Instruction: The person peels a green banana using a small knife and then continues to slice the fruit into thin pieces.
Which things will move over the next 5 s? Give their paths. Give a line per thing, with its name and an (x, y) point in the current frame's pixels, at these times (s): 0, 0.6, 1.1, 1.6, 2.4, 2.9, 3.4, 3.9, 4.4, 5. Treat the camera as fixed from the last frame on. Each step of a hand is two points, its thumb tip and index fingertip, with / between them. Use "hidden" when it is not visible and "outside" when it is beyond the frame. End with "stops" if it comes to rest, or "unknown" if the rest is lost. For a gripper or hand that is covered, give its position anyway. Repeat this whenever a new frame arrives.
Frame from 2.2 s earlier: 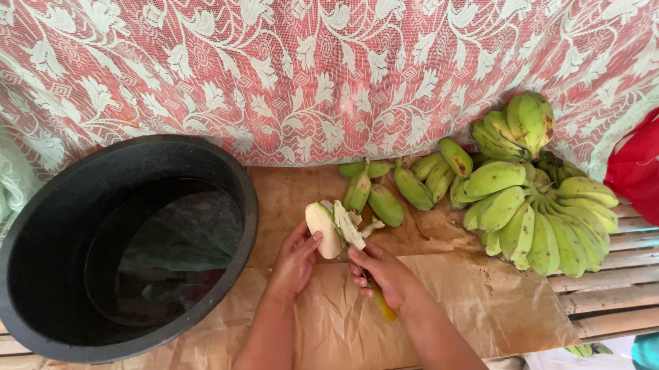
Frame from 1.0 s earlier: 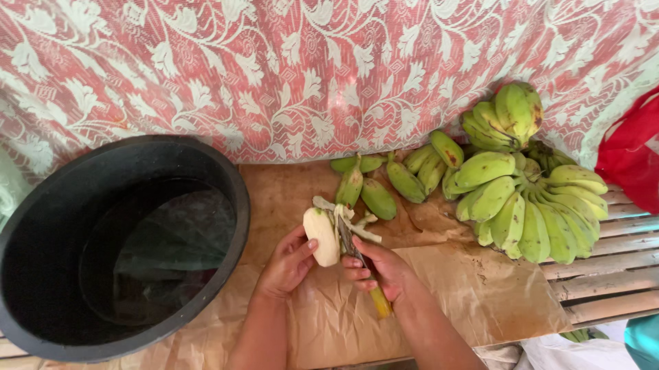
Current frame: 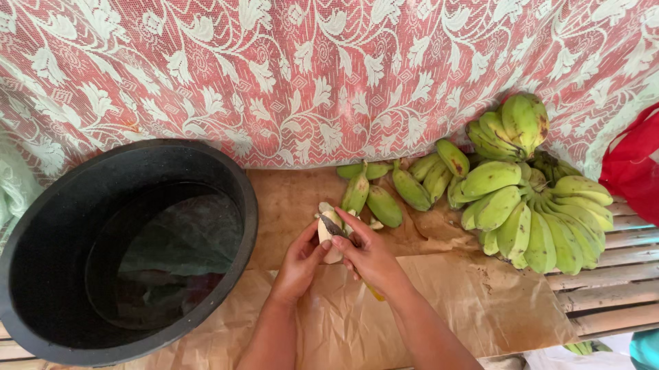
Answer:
peeled banana: (329, 233) (331, 238) (333, 243) (324, 236) (306, 225) (308, 222) (314, 220) (309, 229) (322, 240) (326, 250)
small knife with yellow handle: (348, 242) (369, 265) (377, 264) (374, 256) (338, 257) (349, 267) (360, 264) (351, 244) (349, 254) (353, 248)
left hand: (328, 243)/(325, 219) (328, 244)/(329, 220) (329, 250)/(333, 225) (318, 245)/(321, 220) (299, 230)/(301, 210) (311, 227)/(305, 208) (316, 227)/(310, 203) (297, 225)/(312, 204) (309, 239)/(322, 218) (312, 244)/(327, 226)
right hand: (334, 242)/(338, 210) (351, 235)/(339, 217) (360, 236)/(349, 226) (366, 225)/(352, 220) (329, 256)/(331, 226) (334, 250)/(332, 229) (345, 237)/(340, 231) (338, 251)/(346, 207) (334, 267)/(336, 215) (341, 261)/(338, 214)

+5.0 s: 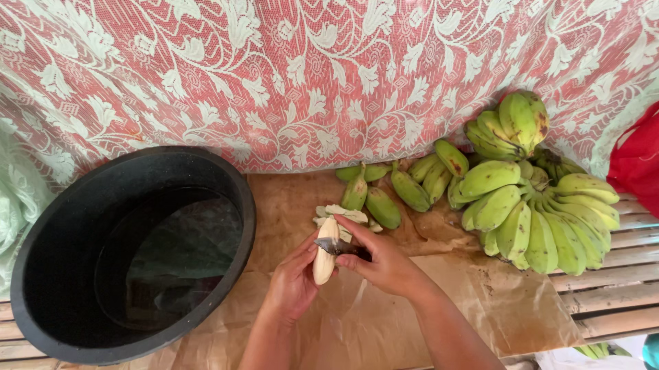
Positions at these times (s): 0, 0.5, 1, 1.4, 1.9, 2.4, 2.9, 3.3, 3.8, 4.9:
peeled banana: (325, 252) (318, 255) (313, 250) (305, 232) (318, 249) (322, 254) (319, 236) (319, 238) (323, 250) (322, 248)
small knife with yellow handle: (350, 250) (356, 259) (368, 266) (361, 257) (346, 244) (350, 235) (340, 263) (341, 258) (352, 239) (341, 258)
left hand: (311, 246)/(327, 228) (309, 252)/(327, 226) (305, 245)/(323, 222) (290, 217)/(309, 213) (308, 233)/(324, 227) (314, 236)/(327, 228) (306, 224)/(327, 221) (308, 224)/(325, 218) (310, 233)/(329, 228) (308, 233)/(328, 229)
right hand: (339, 263)/(336, 216) (347, 261)/(333, 230) (352, 244)/(337, 229) (351, 221)/(333, 221) (330, 253)/(332, 212) (337, 244)/(334, 214) (327, 275)/(327, 226) (325, 271)/(328, 222) (338, 248)/(345, 198) (330, 272)/(332, 219)

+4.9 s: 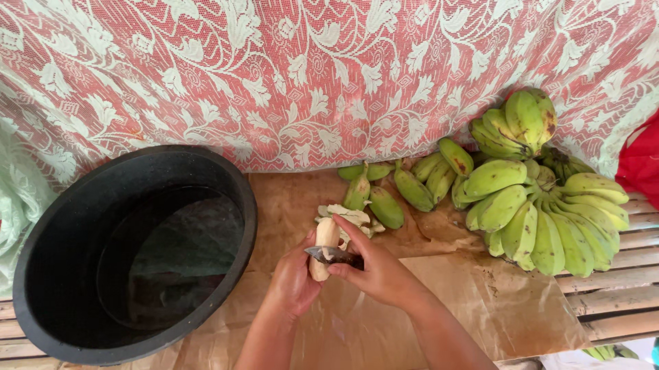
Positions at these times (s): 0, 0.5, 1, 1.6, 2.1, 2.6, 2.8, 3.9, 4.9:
small knife with yellow handle: (344, 258) (357, 231) (342, 267) (363, 237) (343, 264) (360, 249) (340, 276) (339, 275) (365, 257)
right hand: (333, 273)/(335, 219) (340, 238)/(339, 213) (332, 282)/(344, 220) (349, 246)/(347, 222) (330, 280)/(340, 218) (346, 258)/(361, 205) (331, 291)/(339, 226) (326, 291)/(338, 221) (350, 248)/(339, 228)

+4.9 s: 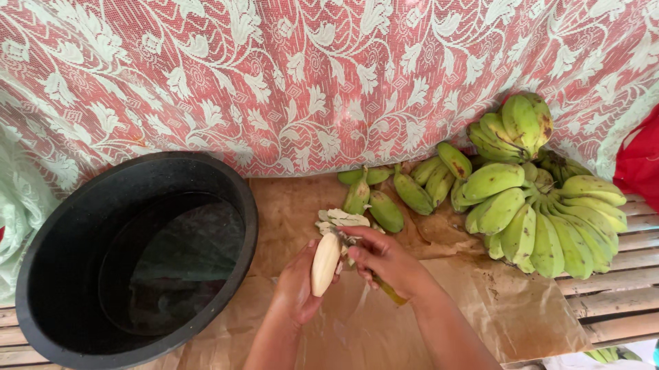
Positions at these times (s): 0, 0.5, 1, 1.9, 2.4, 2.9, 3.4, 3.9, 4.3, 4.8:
peeled banana: (325, 264) (317, 251) (321, 254) (325, 265) (325, 272) (315, 251) (314, 250) (322, 259) (319, 250) (321, 258)
small knife with yellow handle: (366, 261) (333, 282) (338, 278) (348, 262) (356, 247) (333, 282) (336, 272) (356, 238) (337, 280) (348, 265)
left hand: (312, 242)/(332, 243) (304, 233)/(328, 240) (308, 235)/(331, 236) (313, 241)/(333, 238) (314, 240)/(335, 246) (296, 234)/(321, 237) (296, 233)/(320, 231) (306, 240)/(327, 237) (299, 236)/(322, 237) (304, 240)/(327, 237)
right hand: (350, 252)/(340, 233) (323, 298)/(335, 228) (331, 295)/(338, 227) (336, 275)/(334, 227) (347, 259)/(340, 237) (322, 300)/(333, 229) (324, 289)/(330, 230) (341, 248)/(342, 217) (326, 297)/(333, 232) (336, 281)/(334, 232)

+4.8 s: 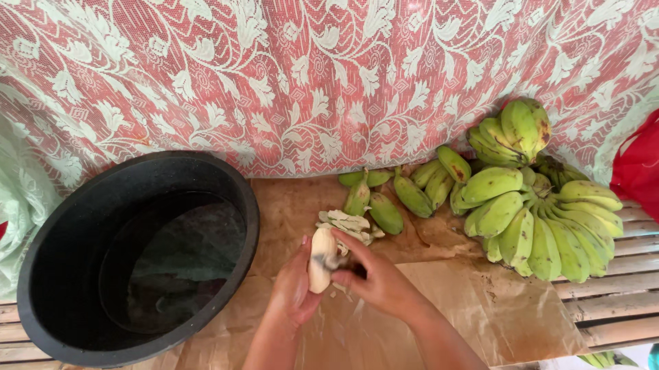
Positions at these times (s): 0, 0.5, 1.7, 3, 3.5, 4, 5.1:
small knife with yellow handle: (348, 266) (362, 248) (351, 261) (340, 271) (340, 276) (342, 279) (348, 259)
right hand: (336, 282)/(335, 233) (349, 258)/(340, 237) (336, 272)/(332, 234) (326, 284)/(325, 237) (328, 291)/(331, 236) (330, 294)/(331, 238) (339, 272)/(338, 236)

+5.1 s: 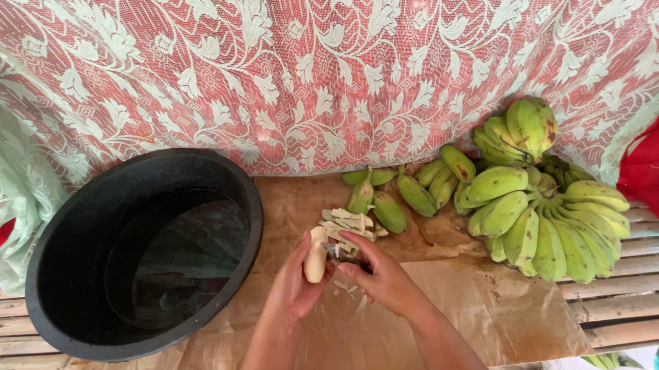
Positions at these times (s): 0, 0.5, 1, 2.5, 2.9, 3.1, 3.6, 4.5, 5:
peeled banana: (315, 255) (319, 253) (318, 257) (310, 247) (312, 251) (310, 251) (316, 263) (319, 278) (319, 277)
small knife with yellow handle: (352, 257) (336, 284) (344, 282) (350, 262) (333, 280) (339, 269) (340, 288) (346, 264) (345, 275)
left hand: (304, 237)/(320, 236) (303, 238)/(329, 235) (306, 239)/(333, 235) (288, 236)/(311, 225) (292, 242)/(311, 232) (291, 244)/(310, 232) (306, 245)/(321, 229) (315, 248)/(329, 247) (311, 249)/(324, 252)
right hand: (343, 270)/(342, 235) (324, 298)/(321, 257) (331, 296)/(333, 244) (338, 274)/(340, 245) (320, 288)/(326, 240) (327, 277)/(329, 244) (329, 303)/(329, 251) (332, 275)/(331, 239) (335, 290)/(333, 241)

